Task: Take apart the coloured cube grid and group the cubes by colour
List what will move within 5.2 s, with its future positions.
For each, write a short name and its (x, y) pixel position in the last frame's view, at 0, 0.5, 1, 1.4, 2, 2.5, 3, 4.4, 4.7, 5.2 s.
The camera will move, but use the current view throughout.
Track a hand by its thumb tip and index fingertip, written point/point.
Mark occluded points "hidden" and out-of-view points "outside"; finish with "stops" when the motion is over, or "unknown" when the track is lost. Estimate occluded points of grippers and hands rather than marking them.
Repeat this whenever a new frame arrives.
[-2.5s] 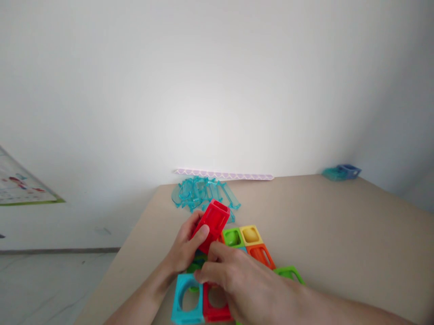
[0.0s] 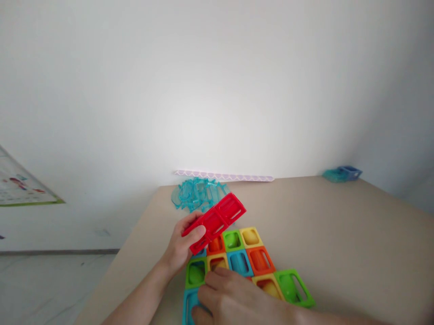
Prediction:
red two-cube block: (204, 231) (204, 231) (204, 232) (207, 228) (207, 238) (208, 238) (282, 207) (279, 205) (279, 204) (287, 203)
red cube: (231, 209) (231, 211) (233, 215) (237, 240) (233, 237) (234, 237) (305, 214) (304, 200) (302, 198) (313, 199)
blue cube: (191, 306) (206, 308) (209, 296) stops
yellow cube: (269, 286) (269, 286) (263, 285) (263, 293) stops
left hand: (204, 226)/(209, 224) (205, 228)/(209, 224) (202, 230)/(206, 216) (205, 237)/(201, 214) (213, 250)/(215, 228) (214, 254)/(215, 219) (212, 239)/(220, 233) (211, 232)/(219, 232) (211, 231)/(218, 233) (208, 222)/(213, 226)
right hand: (196, 324)/(209, 317) outside/(213, 311) (206, 322)/(189, 304) (220, 255)/(216, 225) (231, 251)/(231, 236) (231, 253)/(231, 238) (290, 216)/(288, 204) (274, 211)/(275, 195) (274, 209)/(273, 195) (281, 204)/(280, 193)

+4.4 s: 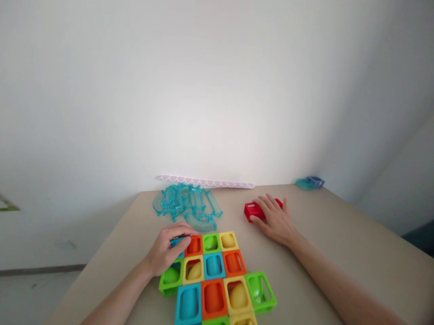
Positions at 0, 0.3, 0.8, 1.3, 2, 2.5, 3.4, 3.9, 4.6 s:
red two-cube block: (256, 210) (256, 209) (263, 208) (273, 213) (285, 217) stops
red cube: (277, 205) (275, 204) (284, 204) (297, 210) (306, 215) stops
blue cube: (189, 304) (189, 304) (189, 304) (189, 304) (189, 304) (189, 304) (181, 299) (177, 302) (196, 235)
blue cube: (177, 245) (177, 245) (177, 245) (177, 245) (172, 246) (172, 243) (170, 239) (178, 247) (155, 241)
left hand: (192, 238)/(199, 238) (192, 237)/(199, 239) (189, 228)/(195, 232) (191, 230)/(197, 235) (190, 230)/(196, 238) (187, 226)/(183, 242) (195, 250)/(185, 238) (198, 265)/(201, 243) (195, 254)/(191, 227)
right hand: (252, 216)/(254, 201) (252, 215)/(252, 201) (258, 209)/(259, 199) (269, 215)/(269, 205) (209, 239)/(209, 244) (198, 244)/(203, 242) (184, 311)/(191, 305) (187, 291)/(197, 292) (203, 225)/(206, 238)

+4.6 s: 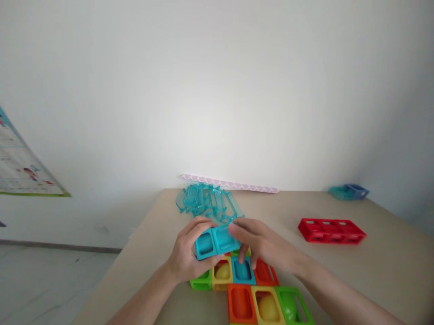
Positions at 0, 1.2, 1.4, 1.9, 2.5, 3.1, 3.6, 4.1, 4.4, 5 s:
blue cube: (225, 238) (227, 239) (227, 241) (224, 241) (224, 242) (227, 244) (226, 244) (237, 262) (241, 275) (221, 228)
blue cube: (205, 245) (206, 249) (205, 250) (202, 249) (202, 248) (203, 249) (204, 250) (210, 263) (213, 269) (199, 233)
blue cube: (243, 271) (243, 271) (243, 271) (250, 274) (247, 261) (244, 260) (244, 246) (242, 246) (240, 245) (249, 214)
orange cube: (267, 274) (260, 277) (258, 277) (262, 280) (266, 283) (256, 286) (237, 273) (235, 274) (234, 274) (231, 275)
orange cube: (241, 303) (241, 303) (238, 305) (235, 308) (235, 300) (234, 308) (229, 307) (223, 305) stops
green cube: hidden (244, 242) (244, 243) (249, 247) (251, 241) (255, 245) (258, 249) (260, 258) (262, 265) (262, 265)
green cube: (201, 281) (201, 281) (201, 281) (207, 283) (213, 286) (214, 286) (208, 289) (205, 288) (204, 288) (201, 287)
green cube: (294, 306) (294, 306) (296, 321) (292, 321) (293, 324) hidden hidden outside stops
green cube: outside outside outside outside outside (218, 324) outside (209, 324) stops
yellow cube: hidden hidden hidden hidden hidden (277, 290) (260, 282) (256, 292) stops
yellow cube: (222, 273) (222, 273) (222, 273) (227, 272) (226, 267) (227, 269) (221, 270) (219, 267) (217, 266) (215, 263)
yellow cube: (268, 305) (269, 312) (267, 313) (264, 317) (263, 314) (260, 324) (256, 323) (247, 322) stops
left hand: (221, 256)/(218, 228) (219, 248)/(218, 236) (219, 249)/(217, 238) (216, 250)/(214, 239) (216, 252)/(215, 238) (217, 254)/(215, 240) (218, 256)/(216, 239) (222, 278)/(222, 249) (226, 290)/(227, 259) (212, 244)/(206, 220)
right hand: (231, 228)/(233, 242) (258, 308)/(246, 259) (259, 315)/(246, 263) (251, 314)/(251, 260) (246, 257)/(257, 255) (243, 245)/(254, 250) (246, 260)/(246, 241) (244, 269)/(247, 258) (242, 260)/(246, 252) (250, 214)/(251, 204)

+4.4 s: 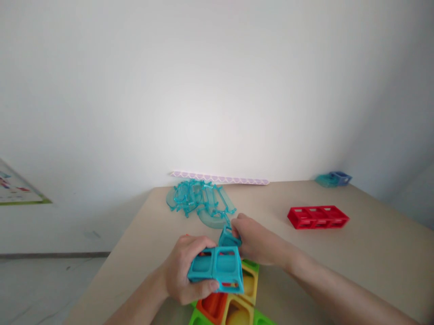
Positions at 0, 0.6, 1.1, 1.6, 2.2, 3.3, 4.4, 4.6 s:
blue cube: (229, 269) (207, 225) (214, 231) (287, 238) (347, 266) (351, 257) (355, 252) (355, 252)
blue cube: (202, 265) (183, 232) (192, 239) (263, 239) (326, 262) (331, 256) stops
blue cube: (229, 239) (235, 208) (236, 225) (307, 239) hidden hidden (378, 250) (378, 250)
orange cube: (225, 268) (222, 269) (222, 269) (222, 269) (222, 269) (222, 264) (211, 248) (211, 248)
orange cube: (212, 306) (212, 306) (212, 306) (212, 306) (212, 306) (215, 296) (211, 274) (211, 274)
green cube: (251, 265) (251, 265) (251, 265) (251, 265) (251, 265) (251, 265) (239, 223) (230, 238)
green cube: (194, 285) (192, 284) (192, 284) (192, 284) (192, 284) (191, 295) (191, 283) (191, 283)
green cube: (263, 320) (263, 320) (263, 320) (263, 320) (263, 320) (266, 319) (261, 283) (261, 283)
green cube: (200, 320) (200, 320) (200, 320) (200, 320) (200, 320) (206, 320) (211, 308) (211, 308)
yellow cube: (249, 284) (249, 284) (249, 284) (249, 284) (249, 284) (241, 271) (230, 245) (230, 245)
yellow cube: (207, 261) (205, 259) (205, 259) (205, 259) (205, 259) (205, 258) (199, 248) (199, 248)
yellow cube: (239, 312) (239, 312) (239, 312) (239, 312) (239, 312) (240, 311) (234, 277) (234, 277)
yellow cube: hidden hidden hidden hidden outside outside (238, 309) (238, 309)
left hand: (216, 285)/(217, 254) (201, 240)/(195, 217) (209, 247)/(205, 222) (208, 244)/(204, 212) (204, 240)/(205, 218) (218, 266)/(224, 234) (215, 247)/(218, 223) (218, 254)/(219, 218)
right hand: (233, 253)/(236, 245) (238, 207)/(238, 197) (234, 229)/(224, 218) (292, 245)/(275, 224) (317, 234)/(311, 211) (314, 230)/(306, 212) (238, 232)/(239, 235) (232, 248)/(230, 251)

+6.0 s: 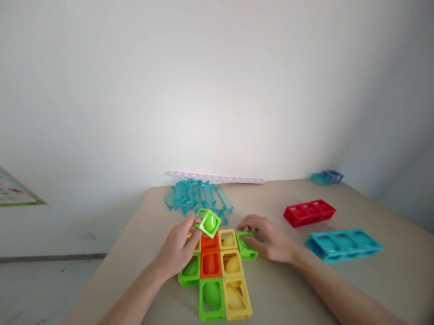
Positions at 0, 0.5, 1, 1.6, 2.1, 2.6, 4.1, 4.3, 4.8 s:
orange cube: (172, 239) (172, 239) (174, 246) (172, 255) (168, 245) (184, 221) (188, 221) (178, 213) (191, 224)
orange cube: (210, 242) (210, 242) (210, 242) (210, 242) (210, 242) (210, 242) (204, 232) (203, 233) (206, 231)
green cube: (208, 222) (232, 229) (264, 242) (262, 240) stops
left hand: (203, 229)/(202, 233) (205, 239)/(219, 225) (178, 223)/(185, 225) (187, 223)/(177, 239) (185, 214)/(169, 229) (171, 204)/(190, 213) (198, 225)/(187, 208) (188, 216)/(183, 204) (203, 234)/(199, 207)
right hand: (246, 237)/(240, 233) (240, 237)/(239, 230) (272, 252)/(268, 245) (237, 241)/(237, 235) (206, 256)/(214, 244) (205, 255)/(216, 243) (212, 238)/(218, 232) (211, 237)/(218, 233) (212, 237)/(216, 229)

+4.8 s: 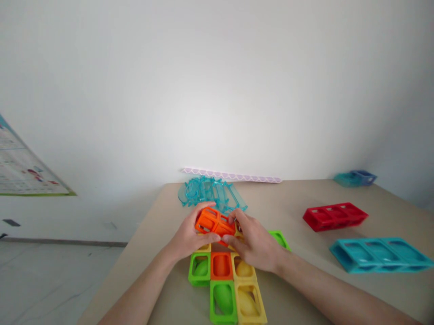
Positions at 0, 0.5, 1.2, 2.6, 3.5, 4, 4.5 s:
orange cube: (207, 220) (203, 219) (198, 215) (187, 211) (189, 213) (195, 214) (197, 214)
orange cube: (226, 228) (222, 229) (217, 219) (208, 210) (211, 214) (215, 217) (217, 217)
orange cube: (222, 265) (222, 265) (222, 265) (237, 223) (237, 228) (239, 214) (239, 219)
left hand: (218, 232)/(213, 204) (216, 229)/(208, 207) (212, 216)/(202, 205) (199, 210)/(188, 197) (205, 218)/(193, 202) (209, 218)/(197, 202) (213, 231)/(201, 203)
right hand: (227, 235)/(231, 228) (225, 231)/(222, 213) (218, 279)/(224, 263) (234, 228)/(234, 210) (242, 231)/(226, 194) (242, 222)/(236, 186) (244, 227)/(229, 199)

